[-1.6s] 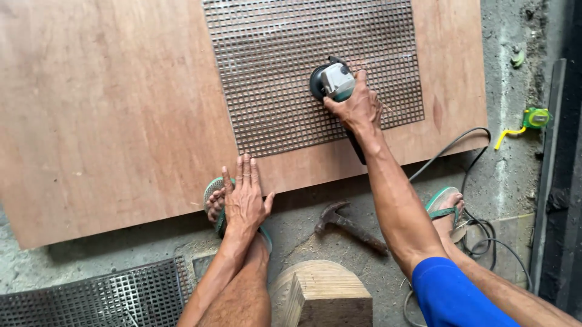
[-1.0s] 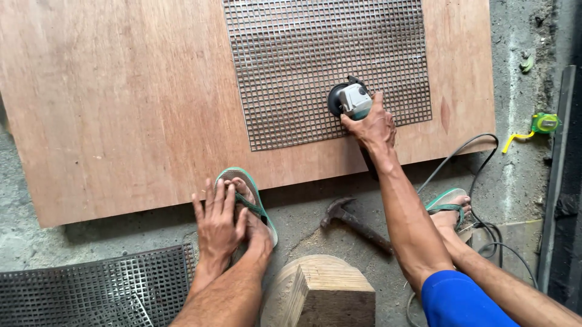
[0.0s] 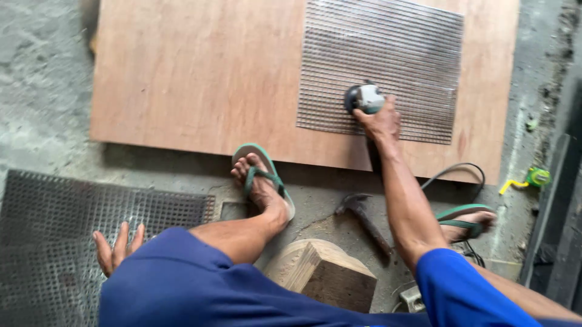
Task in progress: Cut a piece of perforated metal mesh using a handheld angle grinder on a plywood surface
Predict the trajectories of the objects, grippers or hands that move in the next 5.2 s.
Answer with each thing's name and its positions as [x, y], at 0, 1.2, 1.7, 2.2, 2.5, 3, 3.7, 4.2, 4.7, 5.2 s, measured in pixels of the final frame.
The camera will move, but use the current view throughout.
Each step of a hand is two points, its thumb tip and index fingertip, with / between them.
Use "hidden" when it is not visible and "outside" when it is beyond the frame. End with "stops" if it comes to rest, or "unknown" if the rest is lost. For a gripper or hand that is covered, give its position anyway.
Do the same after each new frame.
teal angle grinder: [370, 105] [314, 115] [314, 62] [299, 108] [299, 137] [344, 134] [304, 59] outside [328, 25] [291, 106]
left hand: [238, 183]/[229, 167] [118, 149]/[110, 154] [326, 124]/[309, 109] [321, 143]/[310, 137] [321, 177]/[308, 168] [360, 185]/[344, 168] [327, 108]/[315, 101] [341, 47]/[327, 42] [342, 73]/[330, 68] [305, 150]/[297, 140]
right hand: [356, 111]/[383, 97] [303, 121]/[326, 106] [303, 70]/[325, 52] [288, 115]/[307, 100] [287, 144]/[310, 129] [329, 137]/[355, 127] [297, 67]/[317, 51] [311, 5]/outside [317, 31]/[341, 18] [280, 113]/[307, 95]

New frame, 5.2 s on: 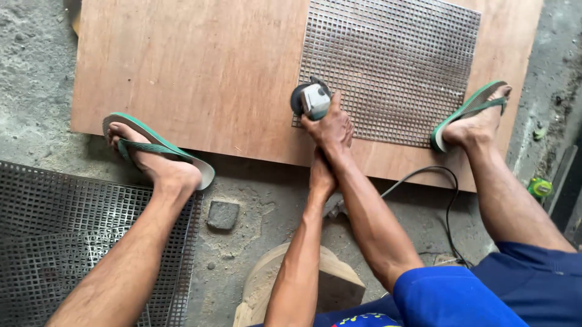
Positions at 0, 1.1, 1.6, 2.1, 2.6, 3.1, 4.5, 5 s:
teal angle grinder: [316, 109] [367, 40] [438, 64] [345, 107] [375, 164] [395, 194] [440, 220] [452, 235]
left hand: [330, 157]/[320, 146] [371, 93]/[364, 91] [429, 119]/[417, 108] [350, 166]/[340, 159] [367, 228]/[355, 225] [380, 245]/[362, 239] [415, 264]/[407, 220] [410, 262]/[411, 237]
right hand: [303, 115]/[333, 97] [356, 44]/[384, 34] [423, 64]/[450, 61] [335, 112]/[362, 98] [360, 163]/[388, 156] [400, 173]/[410, 165] [435, 215]/[418, 216] [450, 230]/[436, 228]

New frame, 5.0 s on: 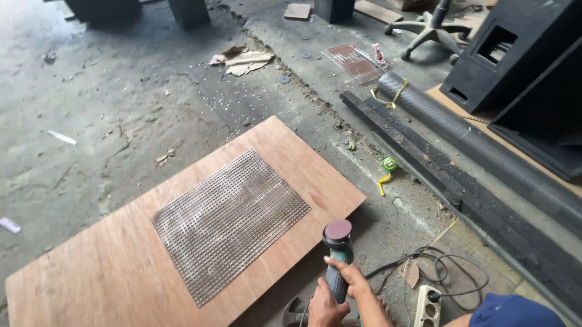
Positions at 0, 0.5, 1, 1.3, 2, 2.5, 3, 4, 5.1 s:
teal angle grinder: [337, 261] [361, 244] [396, 238] [391, 239] [397, 237] stops
silver perforated metal mesh sheet: [231, 221] [231, 221] [231, 221] [231, 221] [231, 221] [230, 208] [227, 222] [208, 233] [216, 237]
left hand: [344, 305]/[327, 288] [344, 298]/[325, 278] [245, 284]/[239, 289] [187, 299]/[175, 314] [210, 277]/[179, 300] [201, 275]/[186, 297] [163, 294]/[158, 306] [204, 277]/[208, 276] [268, 292]/[254, 267]
right hand: [328, 261]/[330, 266] [343, 248]/[359, 252] [383, 239]/[404, 247] [382, 241]/[398, 251] [356, 238]/[362, 239] [305, 196]/[306, 195] [298, 223]/[301, 224] [276, 264]/[281, 265] outside

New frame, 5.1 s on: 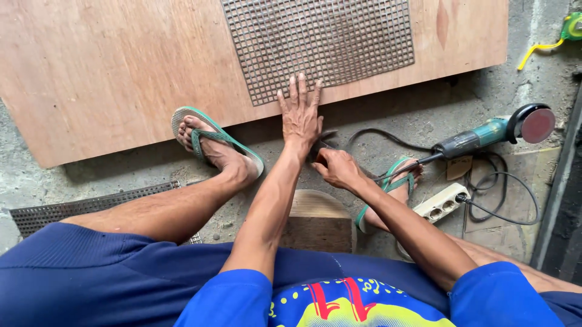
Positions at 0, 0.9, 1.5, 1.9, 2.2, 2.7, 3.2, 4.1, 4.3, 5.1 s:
teal angle grinder: [488, 134] [488, 134] [507, 146] [515, 152] [476, 131] [578, 247] [532, 223] [532, 195] [551, 206] [496, 165]
silver perforated metal mesh sheet: [318, 23] outside stops
left hand: [319, 118]/[318, 83] [315, 123]/[309, 80] [307, 144]/[301, 107] [330, 154]/[311, 130] [393, 183]/[386, 154] [498, 291]/[478, 237] [450, 253]/[445, 223] [441, 214]/[438, 199] unknown
right hand: [315, 165]/[321, 164] [526, 162]/[514, 174] [490, 137]/[482, 150] [495, 137]/[484, 142] [461, 120]/[451, 126] [508, 221]/[515, 203] [561, 212]/[509, 181] outside/[535, 170] [572, 192]/[531, 166] outside/[539, 173]

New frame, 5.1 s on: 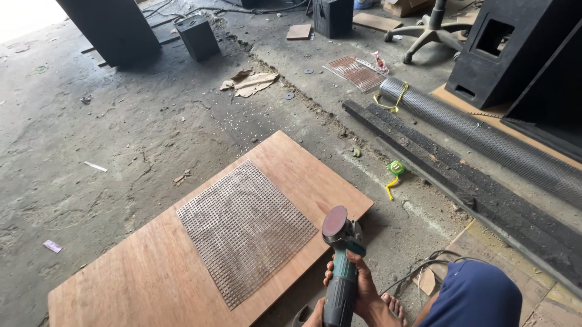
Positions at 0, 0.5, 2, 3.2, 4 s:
teal angle grinder: [343, 265] [330, 269] [288, 288] [243, 292] [245, 269]
left hand: [334, 305]/[333, 295] outside/[327, 301] outside/[295, 323] [269, 317]/[248, 314] [267, 295]/[248, 290]
right hand: [349, 252]/[334, 255] [340, 247]/[319, 257] [290, 264]/[279, 274] [241, 308]/[253, 286] [241, 282]/[253, 260]

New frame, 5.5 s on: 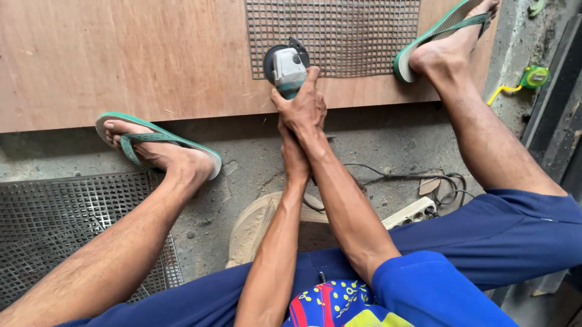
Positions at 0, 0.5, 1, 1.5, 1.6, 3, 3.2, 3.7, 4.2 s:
teal angle grinder: [290, 82] [340, 92] [293, 75] [260, 20] [265, 14] [324, 45] [302, 6] outside [294, 39]
left hand: [312, 131]/[287, 111] [351, 144]/[327, 115] [311, 126]/[287, 105] [285, 72]/[263, 63] [287, 67]/[265, 58] [337, 102]/[313, 82] [323, 55]/[293, 42] outside [304, 91]/[292, 80]
right hand: [274, 88]/[305, 72] [320, 96]/[356, 84] [278, 85]/[308, 67] [250, 33]/[281, 6] [253, 29]/[284, 2] [302, 55]/[337, 37] [287, 18]/outside outside [277, 52]/[307, 29]

